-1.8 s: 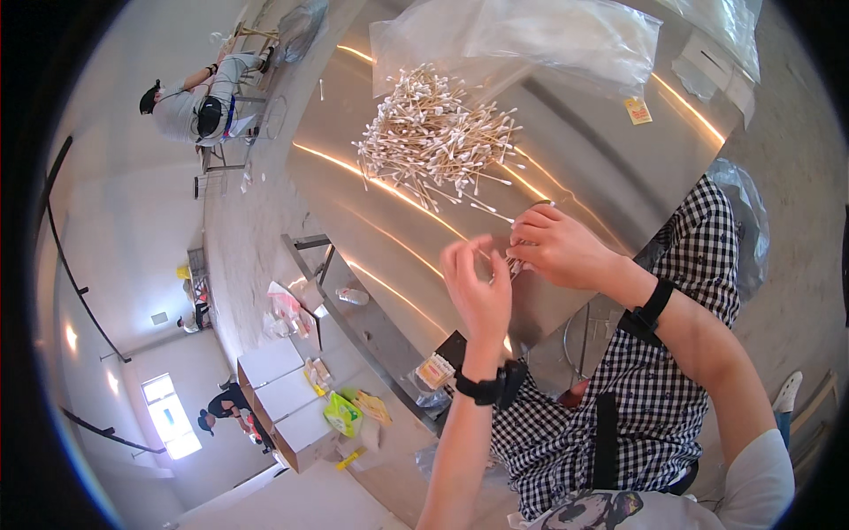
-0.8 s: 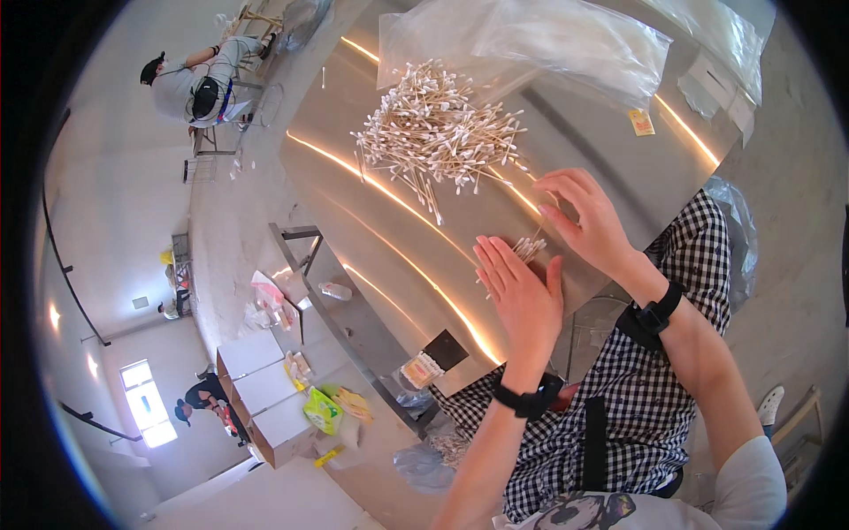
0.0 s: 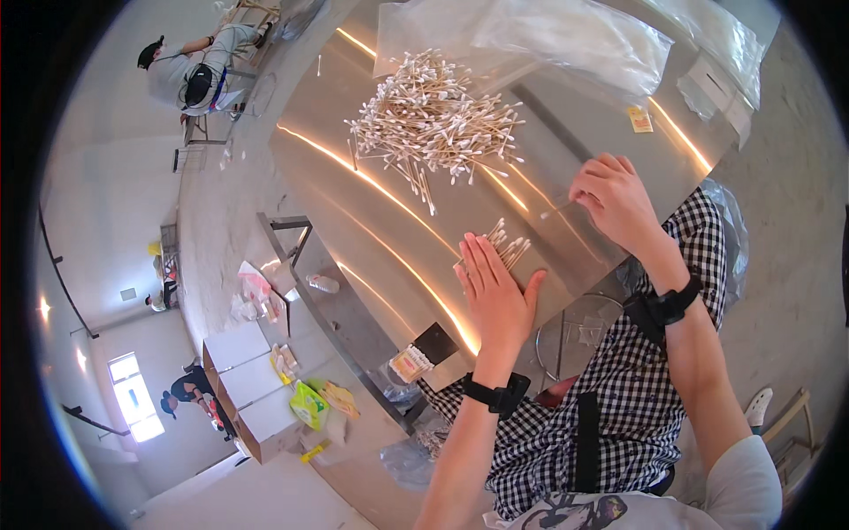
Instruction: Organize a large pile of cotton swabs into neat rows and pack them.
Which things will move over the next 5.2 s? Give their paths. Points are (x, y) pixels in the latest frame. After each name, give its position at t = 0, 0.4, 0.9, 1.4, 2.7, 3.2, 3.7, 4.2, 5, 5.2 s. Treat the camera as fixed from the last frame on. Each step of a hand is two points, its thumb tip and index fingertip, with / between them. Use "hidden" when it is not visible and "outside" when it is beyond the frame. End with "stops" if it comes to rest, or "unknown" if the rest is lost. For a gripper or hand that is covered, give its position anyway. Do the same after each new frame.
bunch of cotton swabs: (505, 246) (490, 253) (527, 264) (501, 241) (498, 250) (497, 258) (515, 254) (517, 250) (501, 262) (501, 261)
left hand: (535, 270)/(479, 238) (477, 272)/(429, 248) (569, 287)/(502, 258) (534, 254)/(467, 227) (411, 282)/(407, 256) (448, 254)/(448, 223) (544, 271)/(488, 230) (548, 270)/(489, 228) (427, 282)/(423, 243) (440, 280)/(435, 238)
right hand: (576, 207)/(572, 206) (524, 246)/(519, 238) (546, 206)/(540, 197) (542, 205)/(536, 199) (549, 181)/(532, 169) (486, 217)/(484, 210) (559, 192)/(529, 185) (548, 197)/(518, 191) (534, 195)/(499, 188) (529, 205)/(493, 197)

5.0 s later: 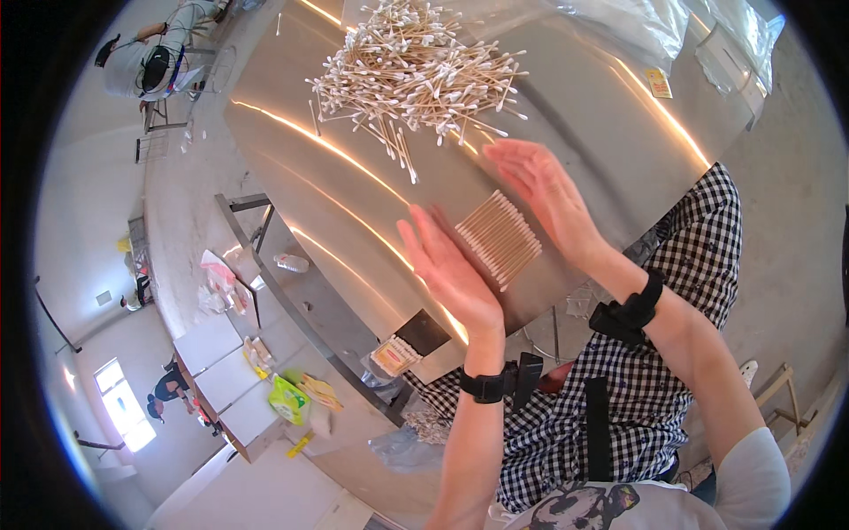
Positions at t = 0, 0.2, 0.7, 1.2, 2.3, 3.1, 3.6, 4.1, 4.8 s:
few cotton swabs: hidden hidden hidden hidden (482, 224) (485, 234) (485, 208) (472, 239) (672, 337)
left hand: (410, 268)/(400, 218) (426, 266)/(415, 212) (451, 285)/(429, 238) (473, 249)/(466, 248) (478, 241)/(470, 236) (474, 247)/(464, 239) (480, 251)/(473, 246) (469, 247)/(459, 242) (486, 257)/(459, 215)
right hand: (542, 160)/(493, 150) (535, 172)/(487, 162) (537, 206)/(495, 186) (531, 190)/(515, 174) (517, 205)/(507, 191) (511, 227)/(507, 216) (518, 205)/(514, 197) (502, 237)/(500, 227) (692, 348)/(685, 339)

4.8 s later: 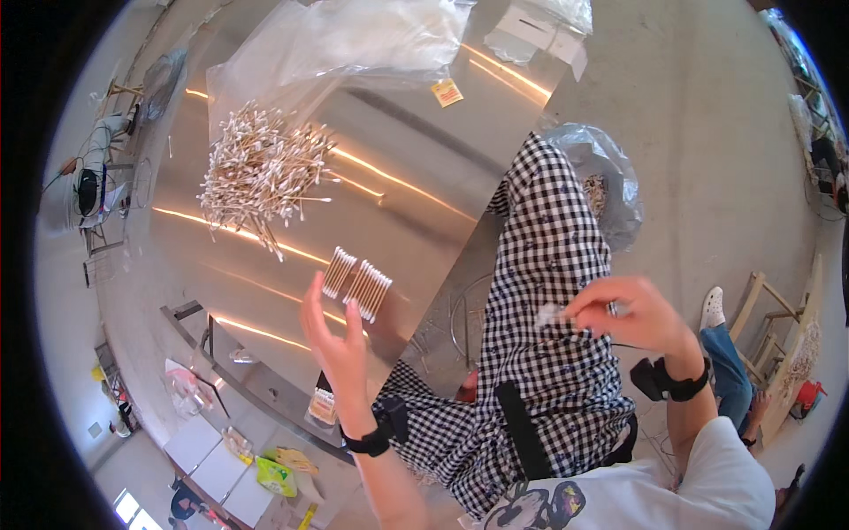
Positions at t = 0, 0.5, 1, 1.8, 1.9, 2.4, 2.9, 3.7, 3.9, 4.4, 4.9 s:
bunch of cotton swabs: (357, 284) (369, 278) (363, 284) (370, 278) (370, 278) (374, 275) (376, 277) hidden hidden hidden (379, 276)
left hand: (358, 301)/(326, 273) (428, 293)/(345, 268) (317, 313)/(299, 294) unknown
right hand: (582, 317)/(571, 310) (560, 191)/(561, 148) (362, 225)/(345, 209) (406, 250)/(400, 263) (408, 253)/(404, 265) (408, 259)/(410, 273) (401, 254)/(402, 264) (401, 255)/(399, 264) (398, 250)/(395, 260) (393, 247)/(389, 255) (392, 244)/(384, 251)

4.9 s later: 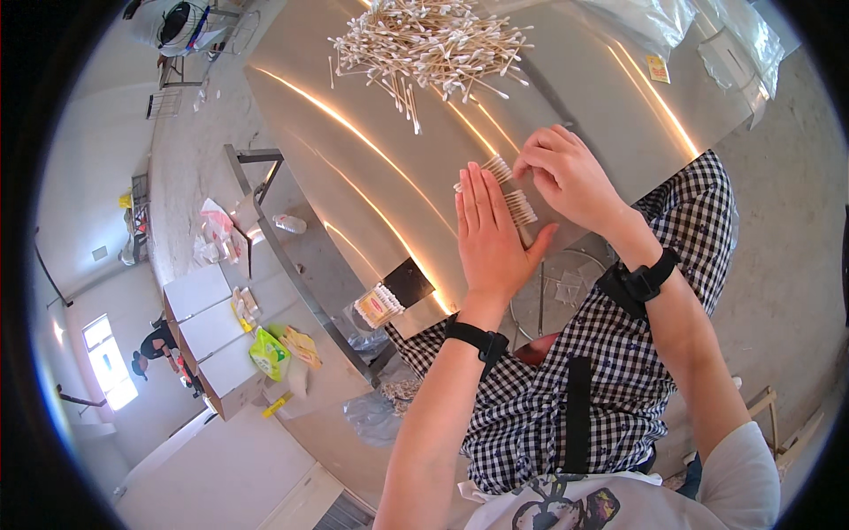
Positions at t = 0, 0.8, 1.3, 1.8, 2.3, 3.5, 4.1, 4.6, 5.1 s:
bunch of cotton swabs: (509, 197) (512, 196) (511, 210) (491, 223) (442, 256) (401, 293) (388, 302) (386, 303) hidden
left hand: (548, 225)/(483, 170) (549, 225)/(483, 170) (532, 232)/(481, 186) (397, 292)/(379, 257) unknown
right hand: (537, 173)/(527, 176) (532, 171)/(521, 172) (520, 112)/(517, 103) (496, 179)/(473, 139) (442, 219)/(417, 189) (409, 256)/(383, 228) (392, 272)/(367, 246) (397, 255)/(388, 230) (465, 233)/(449, 198)

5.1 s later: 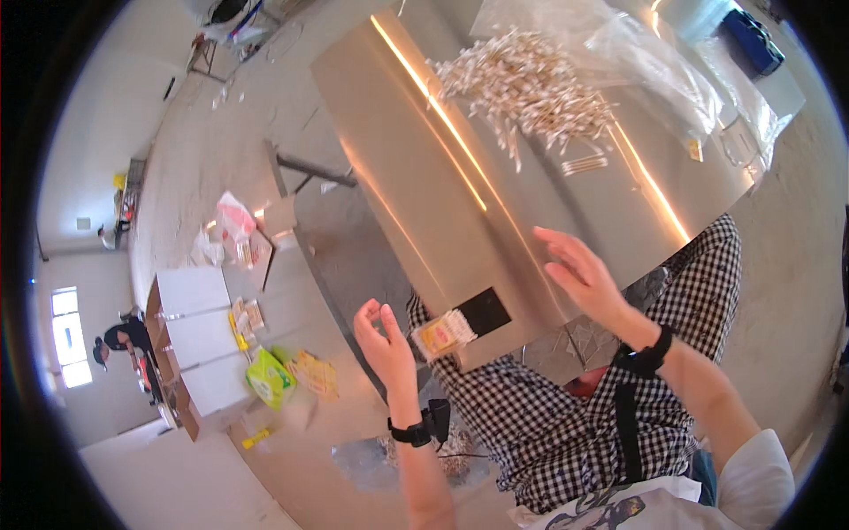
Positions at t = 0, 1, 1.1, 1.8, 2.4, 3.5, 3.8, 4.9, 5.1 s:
small bunch of cotton swabs: (584, 164) (583, 165) (584, 164) (587, 219) (620, 197) (628, 190) (623, 184) (578, 212) (588, 203)
left hand: (385, 309)/(376, 304) (572, 229)/(568, 222) (578, 226)/(576, 216) (535, 196)/(526, 188) (589, 207)/(588, 178) (565, 309)/(553, 298) (548, 249)/(536, 236) (534, 218)/(521, 201) (565, 183)/(559, 160)
right hand: (545, 269)/(534, 236) (605, 196)/(601, 170) (606, 194)/(603, 168) (595, 225)/(585, 196) (631, 207)/(635, 202) (655, 202)/(661, 193) (637, 200)/(642, 195) (586, 227)/(583, 219) (590, 219)/(590, 211)

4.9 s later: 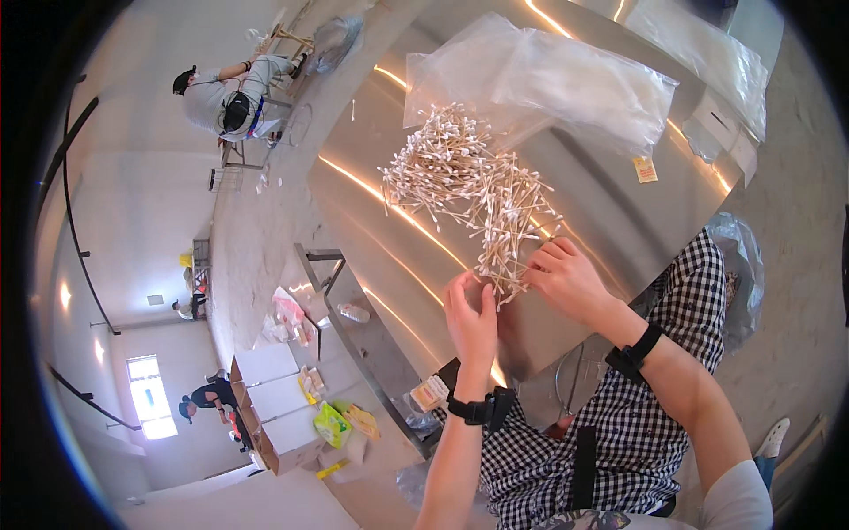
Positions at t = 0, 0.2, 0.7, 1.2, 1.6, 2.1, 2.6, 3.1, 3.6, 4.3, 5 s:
small bunch of cotton swabs: (515, 281) (520, 272) (513, 270) (517, 269) (516, 269) (513, 269) (525, 266) stops
left hand: (487, 289)/(474, 276) (501, 254)/(489, 236) (460, 212)/(459, 201) (477, 207)/(475, 199) (438, 190)/(437, 188) (440, 218)/(442, 219) (520, 306)/(511, 300) (503, 236)/(495, 233) (490, 248)/(486, 245) (513, 292)/(496, 279) (544, 418)/(551, 396)
right hand: (538, 285)/(532, 279) (538, 278)/(535, 271) (535, 276)/(533, 272) (533, 278)/(531, 274) (532, 275)/(529, 270) (524, 274)/(523, 262) (556, 300)/(553, 295) (749, 321)/(751, 300) (537, 269)/(529, 253) (544, 280)/(544, 271) (568, 247)/(570, 243)

